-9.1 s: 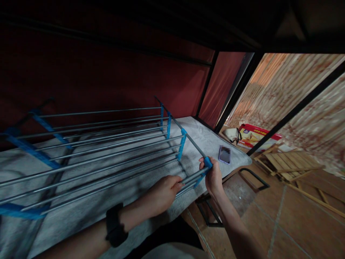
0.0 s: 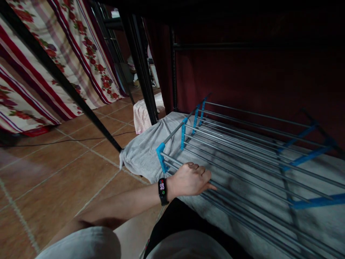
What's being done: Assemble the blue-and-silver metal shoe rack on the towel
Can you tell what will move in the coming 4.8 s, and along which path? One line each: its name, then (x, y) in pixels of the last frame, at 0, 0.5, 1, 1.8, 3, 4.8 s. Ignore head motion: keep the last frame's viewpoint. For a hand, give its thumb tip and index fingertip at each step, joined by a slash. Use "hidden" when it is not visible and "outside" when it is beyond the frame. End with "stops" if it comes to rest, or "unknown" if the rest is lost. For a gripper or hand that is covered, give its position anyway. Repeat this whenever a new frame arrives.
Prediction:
blue-and-silver metal shoe rack: (240, 162) (239, 164) (235, 162) (236, 161) (237, 163) (224, 151)
left hand: (215, 189)/(203, 179) (212, 189)/(209, 175) (171, 184)/(170, 186) (176, 171)/(173, 174) (169, 171)/(169, 168) unknown

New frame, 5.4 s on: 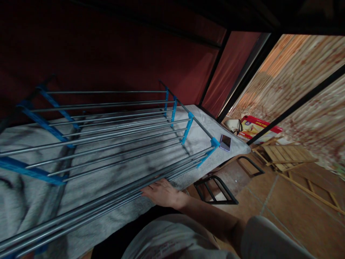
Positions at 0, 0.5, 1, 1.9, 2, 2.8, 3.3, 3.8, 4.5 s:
blue-and-silver metal shoe rack: (120, 147) (136, 148) stops
right hand: (142, 197)/(142, 193) (149, 193)/(149, 191) (149, 195)/(148, 192) (152, 197)/(146, 193) (153, 205)/(143, 206) (147, 200)/(147, 200) (146, 201)/(142, 199) stops

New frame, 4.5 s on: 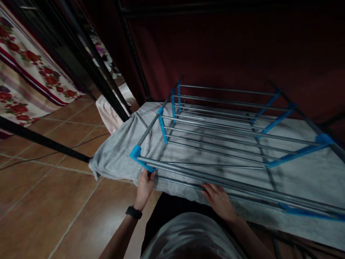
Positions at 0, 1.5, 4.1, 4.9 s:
blue-and-silver metal shoe rack: (216, 142) (208, 136) (208, 135) (203, 135)
thin silver metal rod: (216, 192) (200, 189) hidden hidden
left hand: (154, 172)/(154, 172) (153, 170)/(150, 171) (166, 143)/(166, 140) (164, 143)/(163, 139)
right hand: (204, 193)/(200, 187) (266, 207)/(261, 203) (281, 205)/(278, 200) unknown

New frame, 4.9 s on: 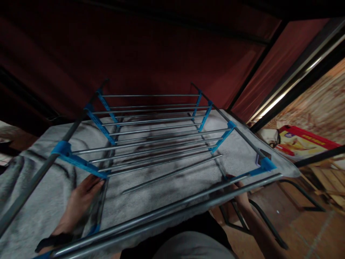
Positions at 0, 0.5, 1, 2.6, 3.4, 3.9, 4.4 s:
blue-and-silver metal shoe rack: (156, 147) (158, 146) (160, 147) (171, 155) (169, 155) (168, 154) (171, 153)
thin silver metal rod: hidden hidden (172, 206) (185, 208) stops

